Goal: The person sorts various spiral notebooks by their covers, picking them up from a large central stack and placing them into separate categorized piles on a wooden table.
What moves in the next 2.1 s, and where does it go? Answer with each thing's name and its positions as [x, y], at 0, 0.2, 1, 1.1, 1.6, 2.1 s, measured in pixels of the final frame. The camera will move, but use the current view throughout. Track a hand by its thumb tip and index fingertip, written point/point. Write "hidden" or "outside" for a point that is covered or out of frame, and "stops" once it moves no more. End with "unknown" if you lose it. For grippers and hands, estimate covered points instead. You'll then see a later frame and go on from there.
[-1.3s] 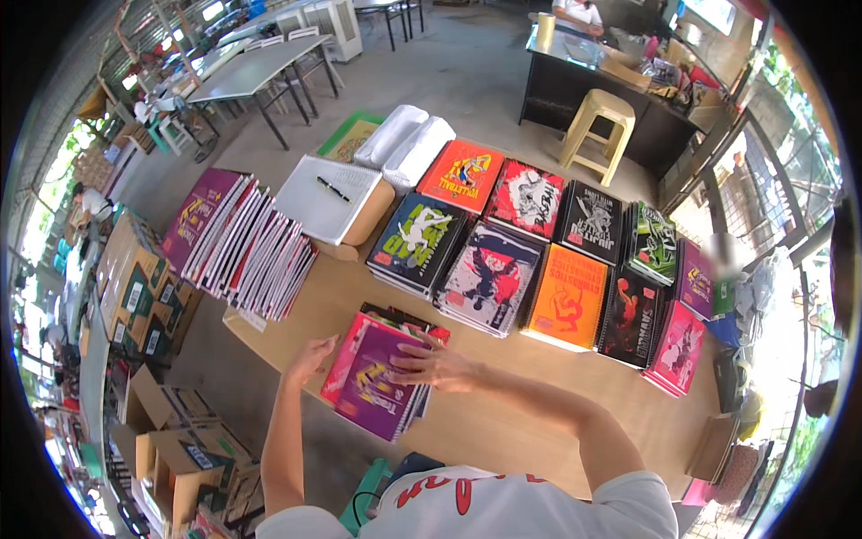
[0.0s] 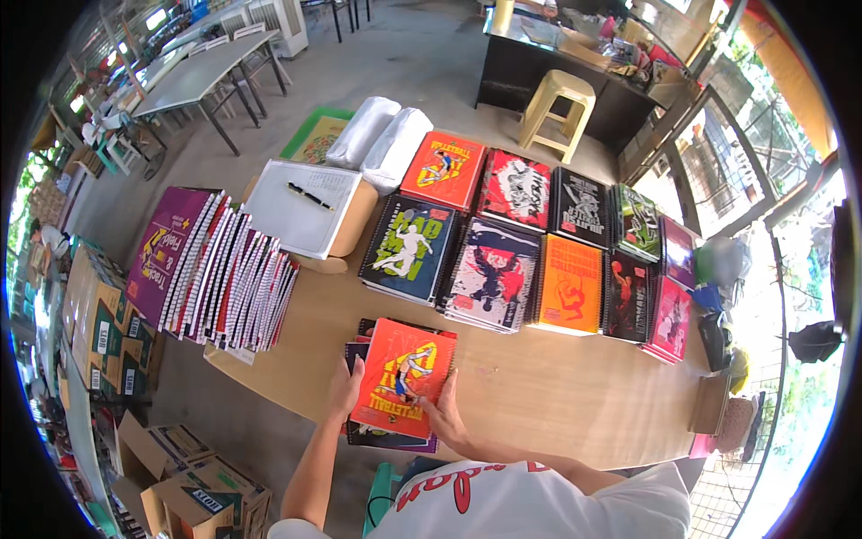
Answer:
navy and green badminton notebook: [361, 404] [391, 435] hidden hidden hidden hidden
navy and white martial arts notebook: [493, 272] [493, 272] [380, 374] [361, 377] hidden hidden
red and white takraw notebook: [516, 187] [516, 187] [466, 370] [428, 383] [420, 362] [420, 362]
black notebook with white graphic: [580, 206] [580, 206] [580, 206] [580, 206] [584, 208] [597, 194]
left hand: [356, 359]/[341, 343] [397, 344]/[379, 314] [370, 343]/[356, 328] [358, 346]/[342, 336] [557, 333]/[581, 314] [598, 312]/[602, 314]
right hand: [424, 398]/[455, 368] [486, 308]/[516, 273] [510, 379]/[523, 339] [450, 396]/[470, 360] [590, 225]/[611, 218] [616, 212]/[625, 205]

